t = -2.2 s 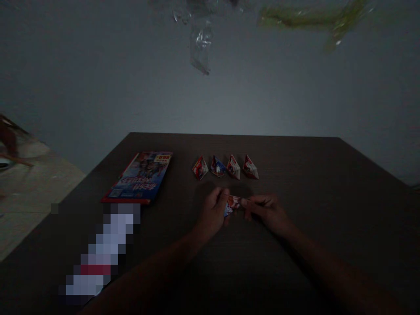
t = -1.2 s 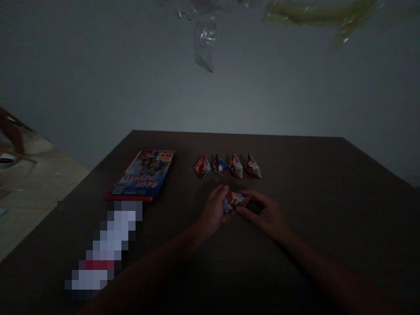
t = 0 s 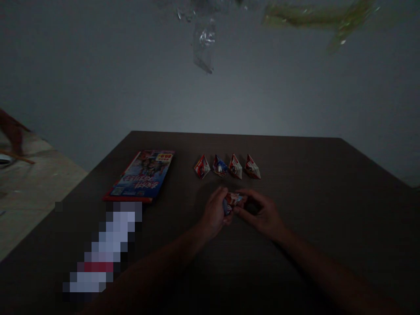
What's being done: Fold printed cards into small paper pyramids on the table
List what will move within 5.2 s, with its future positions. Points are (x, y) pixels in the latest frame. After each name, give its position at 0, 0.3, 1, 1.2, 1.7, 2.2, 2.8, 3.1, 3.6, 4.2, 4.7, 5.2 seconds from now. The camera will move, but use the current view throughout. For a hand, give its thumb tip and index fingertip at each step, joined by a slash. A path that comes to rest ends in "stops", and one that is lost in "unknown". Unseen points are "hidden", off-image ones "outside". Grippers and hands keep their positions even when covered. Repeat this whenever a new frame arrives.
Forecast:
colorful printed folding paper: (233, 202) (234, 205) (234, 203) (235, 202) (234, 201) (230, 198) (229, 203) (229, 205) (234, 199) (247, 195) (248, 198) (245, 193)
left hand: (228, 188)/(230, 197) (231, 190)/(233, 200) (230, 189)/(233, 199) (229, 188)/(232, 197) (225, 190)/(224, 188) (225, 187)/(232, 191) (227, 189)/(231, 193) (228, 191)/(232, 193) (227, 185)/(235, 193) (240, 206)/(244, 200) (240, 208)/(245, 209) (238, 203)/(242, 209)
right hand: (235, 210)/(235, 195) (237, 207)/(234, 197) (240, 206)/(237, 197) (240, 204)/(237, 195) (238, 207)/(238, 197) (238, 205)/(236, 204) (228, 217)/(224, 203) (227, 219)/(227, 206) (234, 220)/(228, 199) (250, 204)/(243, 204) (245, 208)/(245, 215) (258, 201)/(252, 179)

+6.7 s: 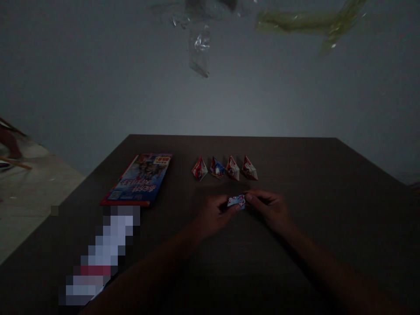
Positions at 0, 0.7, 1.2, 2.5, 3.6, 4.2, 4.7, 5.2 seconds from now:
colorful printed folding paper: (237, 202) (236, 204) (235, 205) (237, 209) (240, 204) (238, 214) (237, 209) (238, 208)
left hand: (238, 206)/(234, 211) (240, 205)/(235, 216) (240, 206)/(235, 216) (242, 206)/(240, 213) (240, 203)/(238, 211) (239, 205)/(238, 210) (236, 197)/(233, 205) (235, 196)/(233, 203)
right hand: (246, 197)/(242, 194) (244, 198)/(239, 199) (243, 199)/(240, 200) (244, 200)/(242, 203) (247, 197)/(244, 199) (242, 207)/(241, 209) (244, 201)/(243, 204) (245, 200)/(244, 203)

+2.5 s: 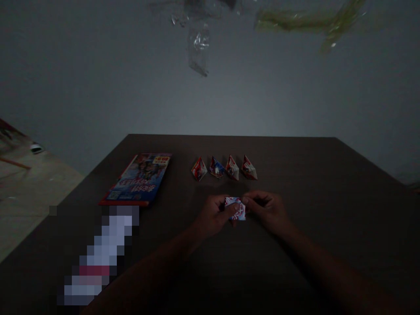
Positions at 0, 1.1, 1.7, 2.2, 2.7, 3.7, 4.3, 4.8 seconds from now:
left hand: (242, 206)/(239, 213) (240, 203)/(237, 211) (238, 205)/(238, 210) (235, 197)/(233, 205) (234, 196)/(233, 203) (236, 197)/(230, 211) (240, 201)/(229, 213) (244, 222)/(243, 195)

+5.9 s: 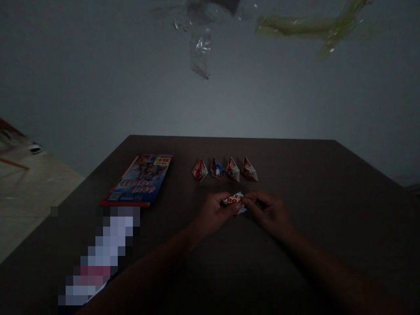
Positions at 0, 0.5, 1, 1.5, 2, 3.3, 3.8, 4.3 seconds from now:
left hand: (242, 205)/(238, 210) (235, 198)/(234, 207) (236, 196)/(234, 207) (234, 194)/(232, 209) (235, 192)/(232, 208) (237, 199)/(237, 204) stops

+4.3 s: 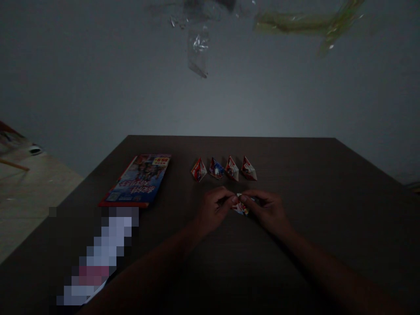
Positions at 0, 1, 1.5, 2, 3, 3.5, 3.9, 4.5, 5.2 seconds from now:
colorful printed folding paper: (240, 205) (236, 194) (235, 188) (234, 192) (233, 200) (233, 200) (231, 202) (233, 207) (236, 209)
left hand: (237, 198)/(237, 203) (222, 188)/(223, 192) (214, 184)/(215, 189) (214, 188)/(213, 193) (219, 201)/(224, 204) (226, 205)/(228, 202) (229, 205)/(229, 203) (233, 209)/(235, 208) (234, 210)/(236, 208)
right hand: (243, 198)/(240, 199) (252, 189)/(251, 188) (255, 188)/(255, 188) (252, 190)/(254, 195) (247, 198)/(244, 197) (247, 204)/(239, 201) (244, 203)/(239, 203) (243, 209)/(236, 207) (243, 210)/(235, 209)

